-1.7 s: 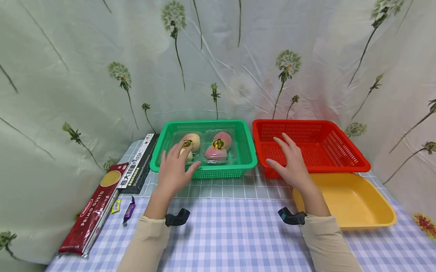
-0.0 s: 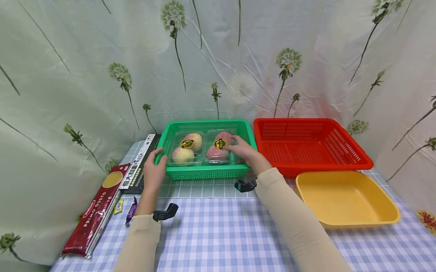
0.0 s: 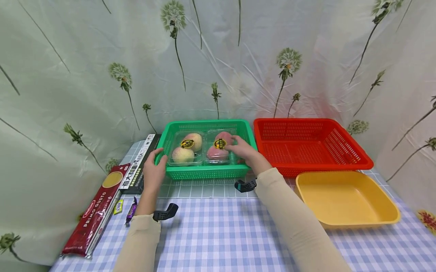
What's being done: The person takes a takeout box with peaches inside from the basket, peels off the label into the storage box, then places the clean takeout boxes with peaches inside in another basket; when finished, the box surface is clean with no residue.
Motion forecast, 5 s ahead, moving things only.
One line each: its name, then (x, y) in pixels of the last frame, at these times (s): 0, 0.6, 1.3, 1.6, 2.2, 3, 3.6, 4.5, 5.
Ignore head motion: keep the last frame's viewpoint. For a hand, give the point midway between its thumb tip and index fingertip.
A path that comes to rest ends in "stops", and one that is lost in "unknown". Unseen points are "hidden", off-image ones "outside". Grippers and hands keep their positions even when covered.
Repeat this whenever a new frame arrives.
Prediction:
clear plastic box of pink peaches: (221, 148) (221, 145) (223, 146) (224, 148) (227, 143) (235, 181) (239, 202) (245, 203) (246, 203)
black and yellow sticker label: (220, 144) (217, 141) (219, 140) (221, 142) (231, 136) (244, 175) (244, 197) (252, 195) (252, 196)
left hand: (160, 152) (161, 152) (161, 152) (161, 153) (161, 152) (160, 153) (177, 145) (225, 189) (232, 194)
right hand: (227, 141) (225, 137) (230, 137) (234, 136) (246, 135) (253, 165) (250, 180) (254, 181) (251, 192)

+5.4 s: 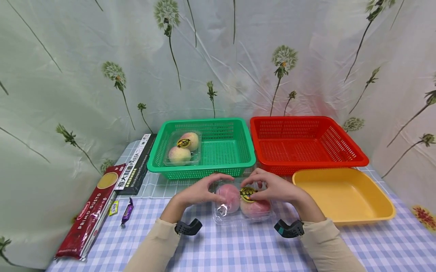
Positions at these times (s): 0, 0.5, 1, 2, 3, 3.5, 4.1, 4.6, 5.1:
clear plastic box of pink peaches: (243, 201) (243, 201) (242, 201) (242, 201) (243, 201) (243, 201) (244, 201) (246, 202) (245, 211)
black and yellow sticker label: (248, 194) (248, 194) (248, 194) (249, 195) (305, 182) (305, 187) stops
right hand: (244, 195) (244, 196) (242, 191) (245, 188) (302, 182) (305, 187) (315, 170) (343, 150) (350, 153)

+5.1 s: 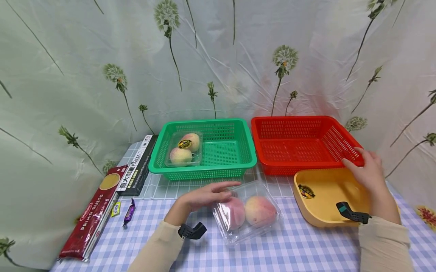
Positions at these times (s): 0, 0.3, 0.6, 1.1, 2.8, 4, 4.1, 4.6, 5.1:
clear plastic box of pink peaches: (246, 212) (249, 215) (256, 205) (264, 166) hidden (306, 148) stops
left hand: (234, 190) (237, 194) (239, 185) (239, 154) unknown

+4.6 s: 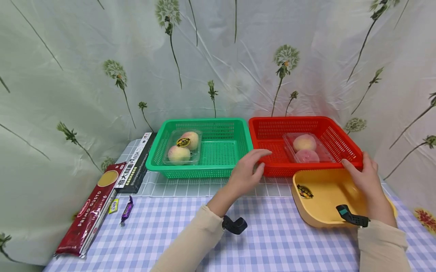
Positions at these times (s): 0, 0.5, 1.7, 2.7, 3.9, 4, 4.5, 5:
left hand: (267, 158) (204, 142) (151, 148) stops
right hand: (357, 156) (357, 155) (330, 137) (217, 145) (196, 146) (196, 147) (196, 146) (199, 143)

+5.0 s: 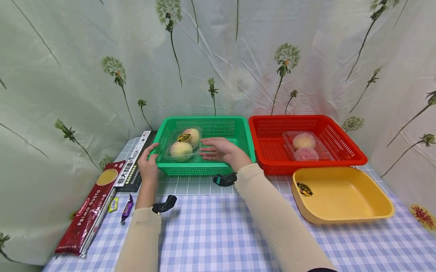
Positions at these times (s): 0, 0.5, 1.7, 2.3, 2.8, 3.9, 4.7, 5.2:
clear plastic box of yellow-pink peaches: (185, 144) (199, 145) (215, 136) (232, 157) (241, 179) (243, 201) stops
black and yellow sticker label: (184, 138) (197, 138) (220, 126) (240, 148) (246, 172) (246, 194) (246, 193) (246, 190)
left hand: (153, 148) (153, 148) (154, 149) (147, 150) (163, 136) (216, 179) (229, 193) (230, 190)
right hand: (199, 142) (208, 141) (236, 131) (255, 145) (258, 159) (255, 181) (247, 188) (242, 192)

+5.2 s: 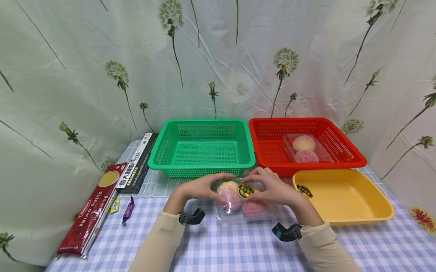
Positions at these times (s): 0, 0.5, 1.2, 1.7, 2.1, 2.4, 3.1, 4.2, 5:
clear plastic box of yellow-pink peaches: (244, 199) (244, 200) (245, 200) (245, 199) (245, 199) (243, 202) (242, 206) (249, 195) (275, 144)
black and yellow sticker label: (246, 191) (246, 190) (262, 185) (296, 173) (314, 182) (318, 187) stops
left hand: (230, 191) (230, 191) (230, 190) (229, 186) (228, 186) (227, 186) (231, 186) (236, 175) (257, 134)
right hand: (242, 193) (243, 193) (259, 180) (292, 171) (311, 180) (316, 185) (318, 185) (346, 153) (344, 157)

